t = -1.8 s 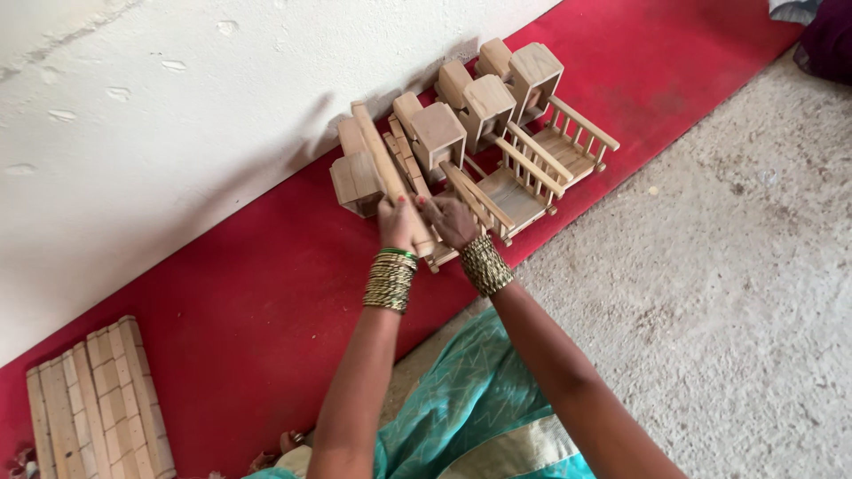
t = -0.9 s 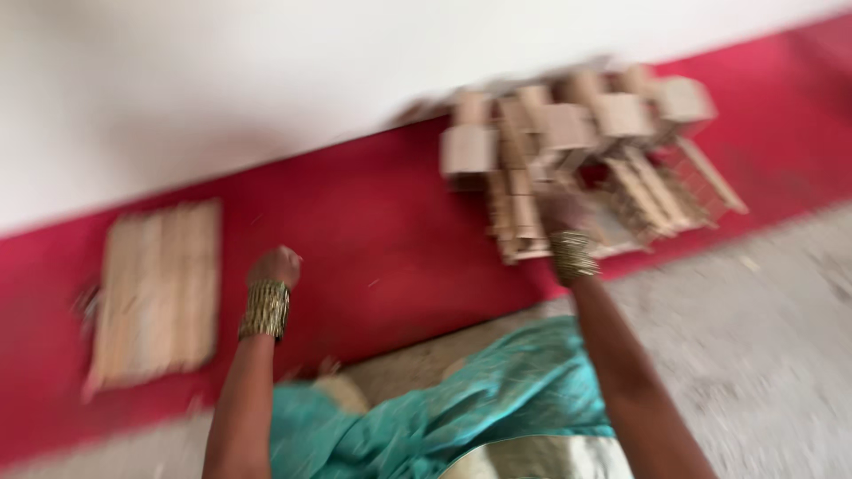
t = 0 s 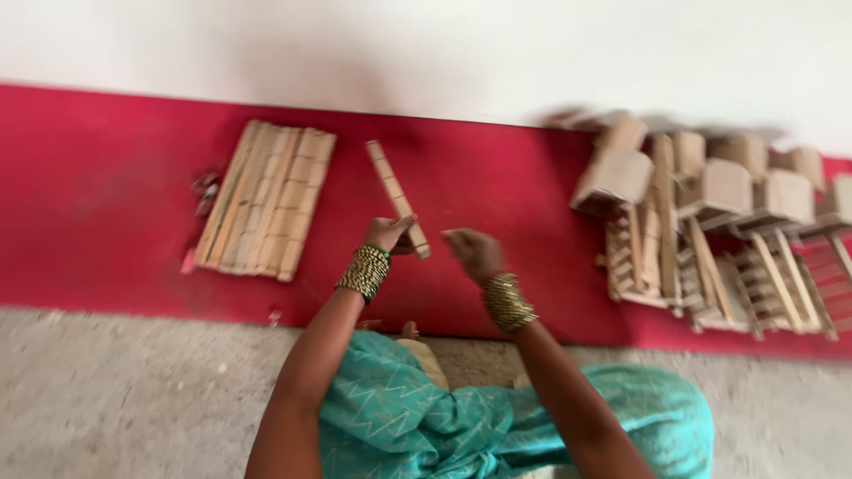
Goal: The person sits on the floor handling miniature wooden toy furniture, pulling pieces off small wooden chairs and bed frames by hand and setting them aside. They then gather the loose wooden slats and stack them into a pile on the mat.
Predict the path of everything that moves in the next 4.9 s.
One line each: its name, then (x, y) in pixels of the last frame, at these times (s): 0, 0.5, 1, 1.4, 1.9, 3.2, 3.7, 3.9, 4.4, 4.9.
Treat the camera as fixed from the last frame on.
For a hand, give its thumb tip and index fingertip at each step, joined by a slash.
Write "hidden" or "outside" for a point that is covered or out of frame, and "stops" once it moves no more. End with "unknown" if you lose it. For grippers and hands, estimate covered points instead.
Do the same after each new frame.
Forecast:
marked wooden slat: (398, 200) (634, 132) (660, 202) (654, 202) hidden hidden hidden hidden hidden hidden
marked wooden slat: (307, 206) (307, 206) (303, 205) (315, 206) (455, 142) (673, 199) (662, 204) (679, 212) hidden hidden
marked wooden slat: (292, 204) (292, 204) (292, 204) (292, 204) (292, 204) (313, 194) (441, 126) (559, 127) (677, 193) (670, 200)
left hand: (414, 216)/(405, 233) (406, 213)/(391, 193) (303, 243)/(265, 232) (311, 236)/(275, 234) (462, 160)/(466, 174) (302, 229)/(283, 226) (439, 189)/(435, 180) (544, 198)/(539, 182) (444, 198)/(430, 173) (288, 251)/(251, 232)
right hand: (455, 231)/(452, 238) (592, 220)/(620, 210) (634, 257)/(656, 252) (634, 257)/(653, 258) (601, 194)/(590, 206) (649, 232)/(671, 240) (647, 237)/(655, 247) (613, 223)/(609, 219) (646, 232)/(659, 247) (655, 229)/(670, 234)

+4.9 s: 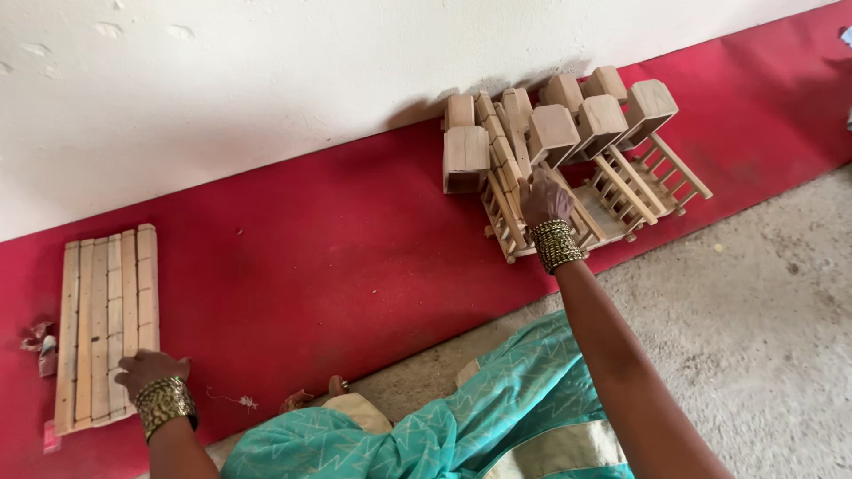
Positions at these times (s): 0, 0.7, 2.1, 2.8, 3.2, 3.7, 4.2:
marked wooden slat: (148, 317) (199, 272) (511, 150) hidden hidden hidden hidden
marked wooden slat: (130, 319) (130, 319) (131, 320) (155, 313) (249, 274) (440, 167) (520, 156)
pale marked wooden slat: (116, 323) (116, 323) (116, 323) (137, 316) (240, 288) (406, 176) (472, 174)
left hand: (185, 357)/(131, 358) (240, 306)/(230, 319) (159, 370)/(99, 378) (187, 348)/(134, 378) (290, 272)/(275, 284) (426, 223)/(418, 218) (479, 218)/(467, 215)
right hand: (520, 181)/(533, 180) (488, 187)/(499, 189) (527, 175)/(547, 190) (531, 164)/(540, 181) (389, 227)/(397, 239) (433, 203)/(447, 200) (515, 181)/(531, 177)

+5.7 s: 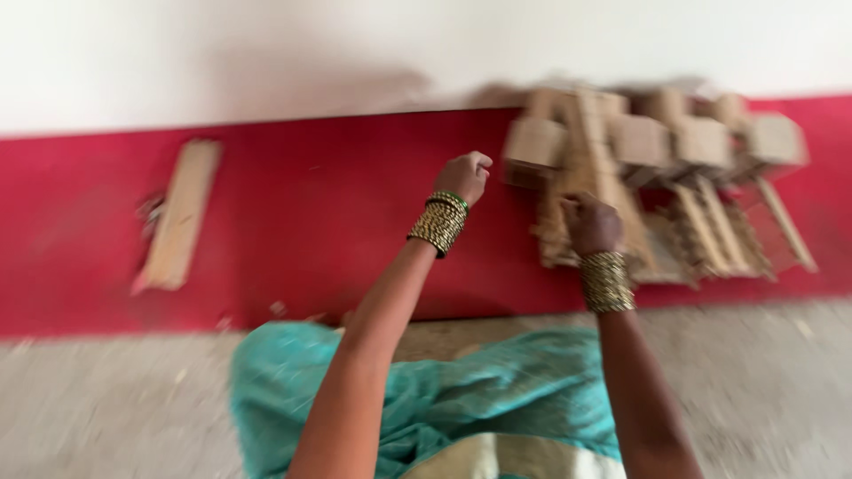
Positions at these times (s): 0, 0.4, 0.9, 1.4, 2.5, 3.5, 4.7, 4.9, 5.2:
bunch of wooden slats: (181, 213) (181, 213) (205, 205) (311, 176) (476, 166) (559, 173) (579, 183) (583, 184) (584, 176)
left hand: (482, 167)/(484, 164) (247, 225)/(218, 217) (242, 253)/(178, 247) (338, 211)/(319, 217) (481, 221)/(469, 199) (546, 215)/(538, 208) (573, 215)/(553, 198) (584, 213)/(567, 200) (572, 188)/(580, 197)
right hand: (560, 202)/(566, 197) (492, 219)/(497, 215) (468, 234)/(473, 231) (375, 212)/(372, 220) (570, 191)/(570, 202) (596, 178)/(611, 184) (611, 188)/(619, 192) (617, 183)/(628, 189) (593, 183)/(591, 179)

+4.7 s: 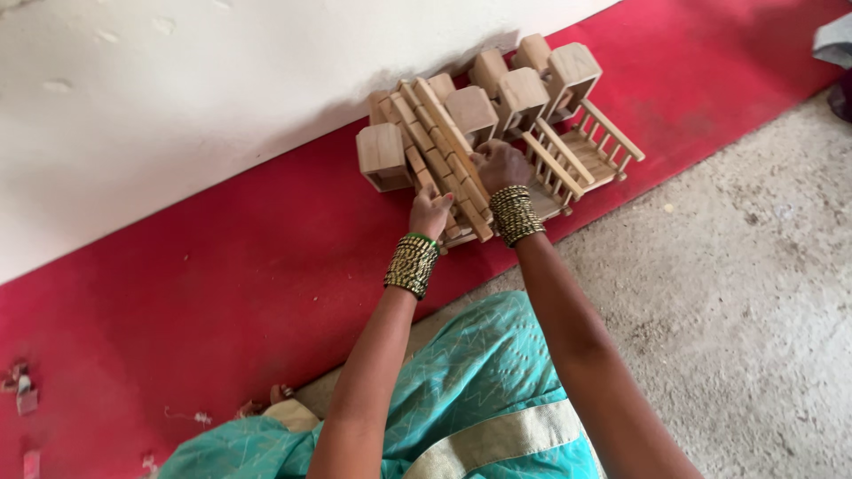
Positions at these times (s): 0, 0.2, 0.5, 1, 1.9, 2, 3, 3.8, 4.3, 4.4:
marked wooden slat: hidden hidden hidden hidden (300, 216) (298, 219) (153, 288) (147, 315) (163, 300) (185, 285)
pale marked wooden slat: hidden hidden hidden hidden (444, 138) (451, 141) (165, 280) (155, 311) (170, 295) (191, 280)
reddish marked wooden slat: hidden hidden hidden hidden hidden hidden hidden (459, 124) (426, 155) (332, 162)
left hand: (452, 191)/(431, 182) (460, 185)/(444, 179) (438, 168)/(450, 172) (471, 182)/(462, 178) (332, 202)/(339, 214) (333, 204)/(338, 215) (219, 278)/(215, 281) (221, 299)/(200, 311) (229, 279)/(227, 281) (245, 268)/(247, 266)
right hand: (471, 154)/(480, 154) (473, 148)/(487, 147) (449, 157)/(450, 154) (481, 161)/(497, 168) (480, 192)/(495, 162) (487, 185)/(505, 155) (394, 197)/(403, 191) (484, 153)/(496, 148) (426, 120)/(424, 129) (359, 152)/(357, 165)

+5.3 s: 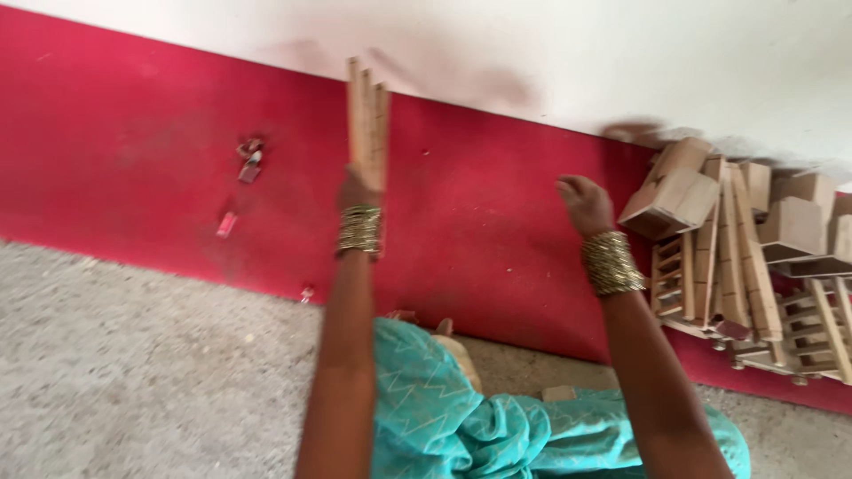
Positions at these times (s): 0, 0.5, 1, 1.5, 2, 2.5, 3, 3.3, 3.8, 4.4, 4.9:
marked wooden slat: (359, 146) (302, 166) (301, 182) stops
pale marked wooden slat: (370, 153) (316, 168) (316, 183) stops
reddish marked wooden slat: (381, 166) (339, 184) stops
long wooden slat: hidden hidden hidden (758, 206) (722, 213) (819, 229) (662, 127) (522, 99) (373, 165) (373, 187) (373, 187)
left hand: (389, 191)/(358, 165) (316, 213)/(288, 188) (543, 235)/(540, 216) (720, 245)/(695, 240) (670, 222)/(654, 230) (695, 294)/(691, 286) (607, 229)/(589, 206) (515, 192)/(505, 195) (383, 212)/(360, 222) (392, 215)/(362, 180) (653, 274)/(646, 262)
right hand: (559, 183)/(560, 180) (716, 229)/(714, 227) (731, 299)/(745, 292) (715, 280)/(705, 275) (657, 269)/(662, 272) (764, 199)/(747, 202) (630, 105)/(630, 114) (517, 103)/(508, 106) (464, 166)/(463, 167) (629, 204)/(626, 201) (694, 274)/(703, 270)

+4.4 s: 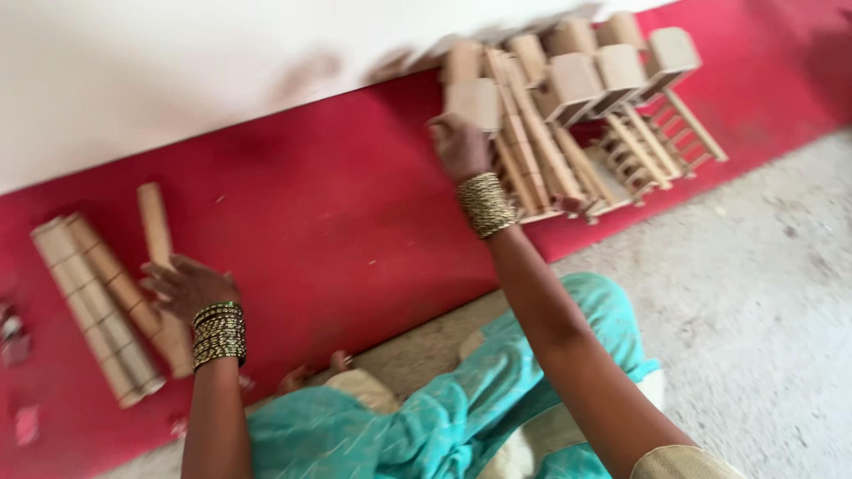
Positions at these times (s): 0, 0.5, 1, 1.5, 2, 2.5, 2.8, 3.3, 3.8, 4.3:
pale marked wooden slat: hidden (515, 129) (568, 82) (255, 127) (105, 248) (158, 262) (141, 276) stops
long wooden slat: hidden hidden hidden hidden hidden hidden (517, 125) (524, 106) (440, 62) (260, 211)
left hand: (236, 267)/(176, 254) (496, 175)/(486, 167) (515, 175)/(505, 175) (333, 195)/(310, 190) (201, 273)/(169, 280) (224, 293)/(161, 300) (257, 253)/(226, 247) (512, 148)/(495, 152) (443, 172)/(419, 160) (263, 253)/(251, 253)
right hand: (438, 128)/(434, 126) (527, 154)/(533, 146) (510, 117)/(504, 116) (279, 124)/(280, 133) (176, 256)/(178, 249) (285, 208)/(280, 202) (498, 120)/(497, 111) (523, 102)/(511, 115) (425, 58)/(420, 72) (248, 210)/(254, 201)

